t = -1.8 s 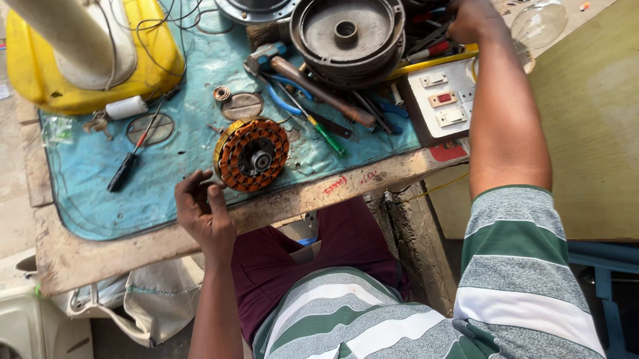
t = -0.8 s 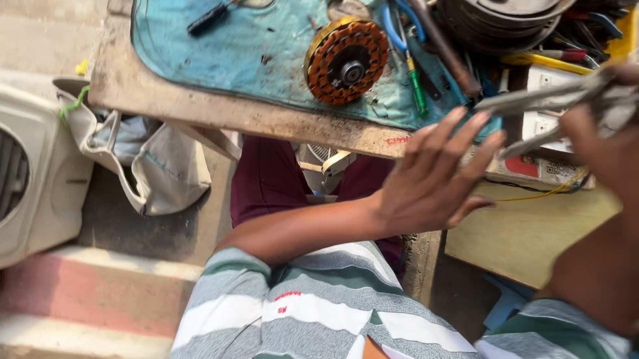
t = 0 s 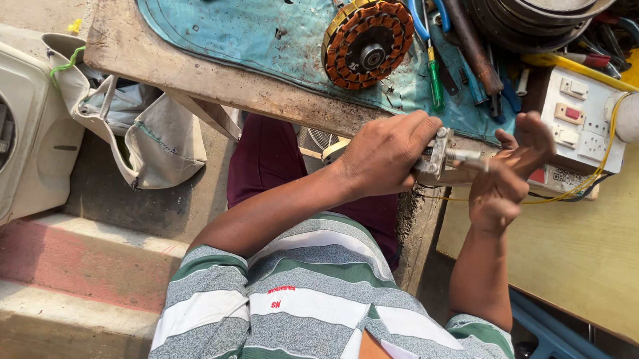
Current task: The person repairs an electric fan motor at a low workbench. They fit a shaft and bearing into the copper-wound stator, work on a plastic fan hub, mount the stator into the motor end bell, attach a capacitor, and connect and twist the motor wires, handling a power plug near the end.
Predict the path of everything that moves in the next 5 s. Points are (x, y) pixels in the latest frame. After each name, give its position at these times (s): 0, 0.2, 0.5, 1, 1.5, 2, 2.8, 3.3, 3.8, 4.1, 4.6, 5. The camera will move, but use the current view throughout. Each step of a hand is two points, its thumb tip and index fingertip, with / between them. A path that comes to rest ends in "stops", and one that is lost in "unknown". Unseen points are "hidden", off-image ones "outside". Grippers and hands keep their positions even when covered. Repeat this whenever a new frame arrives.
copper-wound stator with shaft: (366, 44) (366, 44) (366, 44) (366, 44) (366, 44) (366, 44) (373, 35) (376, 32) (378, 29) stops
metal bearing puller: (435, 156) (430, 165) (417, 162) (411, 169) (395, 149) (405, 125) (407, 76) (404, 82) (402, 81) (401, 82) (398, 86) (395, 88)
left hand: (414, 169)/(434, 128) (407, 172)/(428, 140) (393, 170)/(417, 133) (388, 173)/(413, 136) (379, 159)/(392, 120) (370, 126)/(392, 81) (354, 79)/(363, 46) (362, 83)/(378, 39) (360, 80)/(379, 41) stops
right hand: (511, 211)/(462, 163) (543, 227)/(458, 164) (533, 226)/(444, 173) (539, 226)/(454, 157) (492, 231)/(452, 181) (418, 129)/(419, 114) (403, 88)/(435, 70) (393, 92)/(429, 75) (393, 94)/(436, 79) (390, 95)/(434, 81) (389, 107)/(430, 86) (387, 121)/(442, 91)

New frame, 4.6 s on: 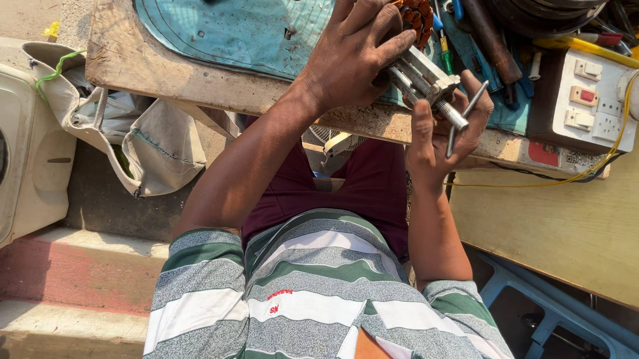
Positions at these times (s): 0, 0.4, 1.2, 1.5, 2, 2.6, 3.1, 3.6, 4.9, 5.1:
left hand: (377, 72)/(407, 32) (378, 73)/(406, 34) (379, 65)/(403, 29) (389, 75)/(422, 34) (398, 62)/(421, 35) (398, 67)/(419, 35) (407, 65)/(424, 51) (402, 78)/(428, 61) (395, 91)/(430, 56) (396, 92)/(429, 55)
right hand: (421, 104)/(463, 79) (423, 119)/(479, 85) (438, 126)/(450, 111) (428, 127)/(445, 109) (439, 120)/(450, 108) (441, 113)/(446, 107) (469, 128)/(456, 117) (490, 126)/(443, 120) (452, 111)/(456, 103) (437, 120)/(451, 100)

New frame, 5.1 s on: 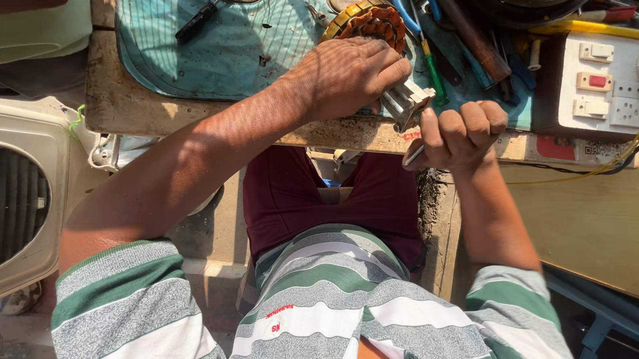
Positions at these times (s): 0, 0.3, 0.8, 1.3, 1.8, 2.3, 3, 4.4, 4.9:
copper-wound stator with shaft: (365, 32) (363, 38) (359, 44) (359, 38) (362, 39) (359, 39) (357, 45) (360, 39) (361, 35)
metal bearing puller: (407, 103) (411, 103) (417, 100) (422, 95) (423, 95) (424, 91) (424, 98) stops
left hand: (377, 105)/(403, 66) (388, 88)/(402, 62) (392, 87)/(400, 64) (388, 68)/(395, 58) (390, 67)/(401, 56) (389, 68)/(397, 61) (396, 71)/(400, 59) (395, 74)/(401, 57) (395, 70)/(403, 53)
right hand: (416, 133)/(428, 111) (429, 127)/(433, 109) (439, 106)/(443, 106) (452, 132)/(444, 123) (439, 131)/(455, 115) (473, 112)/(477, 103) (461, 101)/(458, 97) (457, 124)/(482, 100) (452, 131)/(480, 101)

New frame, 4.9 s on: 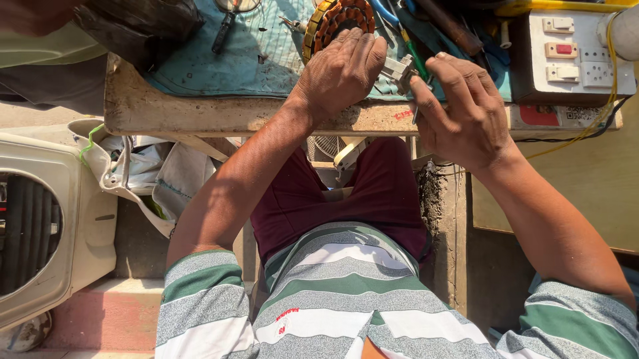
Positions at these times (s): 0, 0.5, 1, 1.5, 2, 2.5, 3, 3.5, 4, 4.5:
copper-wound stator with shaft: (337, 26) (340, 26) (342, 39) (342, 39) (342, 39) (340, 35) (342, 34) (342, 34) (342, 34) (347, 28)
metal bearing puller: (397, 71) (402, 80) (332, 162) (316, 154) (244, 101) (261, 13) (260, 22) (263, 15) (258, 10) (258, 24)
small steel ball bearing: hidden hidden (363, 135) (350, 141) (387, 61) hidden hidden hidden hidden hidden
left hand: (372, 55)/(376, 38) (379, 61)/(385, 38) (374, 160)/(349, 126) (337, 170)/(323, 120) (271, 107)/(269, 104) (285, 30)/(245, 21) (281, 50)/(245, 19) (289, 49)/(264, 33) (304, 41)/(285, 24) (334, 51)/(315, 18)
right hand: (422, 87)/(441, 56) (467, 74)/(488, 56) (374, 122)/(360, 126) (358, 146)/(353, 140) (354, 70)/(369, 53) (348, 52)/(356, 38) outside outside (448, 15)/outside (361, 43)/outside

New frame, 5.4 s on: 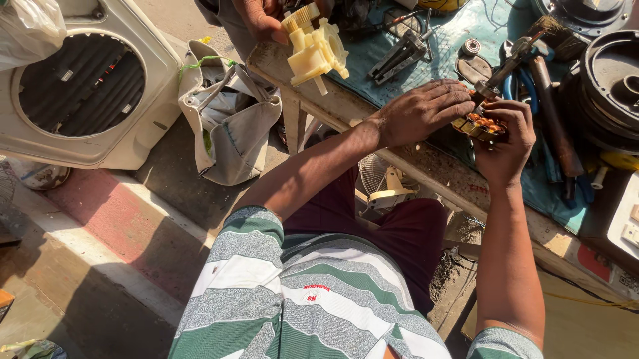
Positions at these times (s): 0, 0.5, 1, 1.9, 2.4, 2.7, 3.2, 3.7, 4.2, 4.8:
copper-wound stator with shaft: (479, 113) (460, 110) stops
cream plastic fan gearbox: (316, 50) (316, 50) (316, 50) (409, 132) (420, 137) (426, 141) (446, 137) (446, 150) (437, 149) (434, 160)
left hand: (450, 116)/(476, 101) (427, 115)/(444, 109) (311, 117)/(357, 87) (368, 135)/(429, 146) (382, 139)/(440, 143) (409, 172)/(433, 139) (443, 158)/(442, 147) (442, 171)/(444, 160) (441, 179)/(426, 138) (431, 188)/(424, 144)
right hand: (467, 121)/(487, 112) (457, 134)/(475, 119) (482, 151)/(506, 133) (479, 162)/(492, 155) (473, 161)/(486, 157) (475, 164)/(488, 159) (407, 171)/(487, 131) (418, 169)/(476, 131) (470, 175)/(484, 157) (456, 170)/(460, 166)

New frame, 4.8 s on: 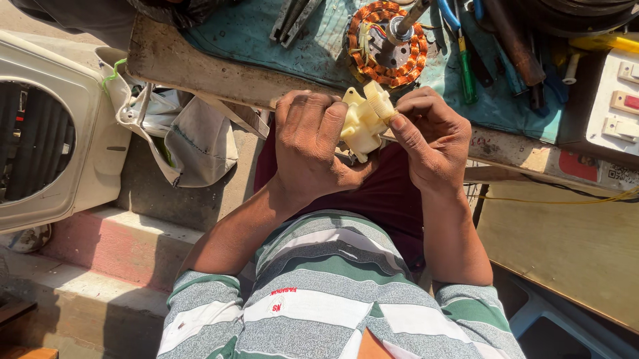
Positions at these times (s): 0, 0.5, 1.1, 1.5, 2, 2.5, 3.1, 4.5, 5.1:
cream plastic fan gearbox: (365, 120) (362, 120) (361, 122) (357, 125) (353, 144) (321, 109) (295, 91) (157, 38) (153, 40)
left hand: (373, 150)/(345, 106) (372, 149)/(340, 106) (366, 151)/(339, 109) (364, 153)/(337, 110) (370, 176)/(352, 116) (315, 147)/(337, 90) (253, 82)/(316, 80) (191, 44)/(129, 35) (271, 133)/(239, 112)
right hand: (393, 122)/(397, 115) (397, 121)/(395, 118) (401, 131)/(395, 119) (436, 115)/(427, 120) (448, 119)/(473, 113) (465, 125)/(477, 126) (475, 125)/(483, 126) (468, 117)/(478, 118) (476, 111)/(487, 107)

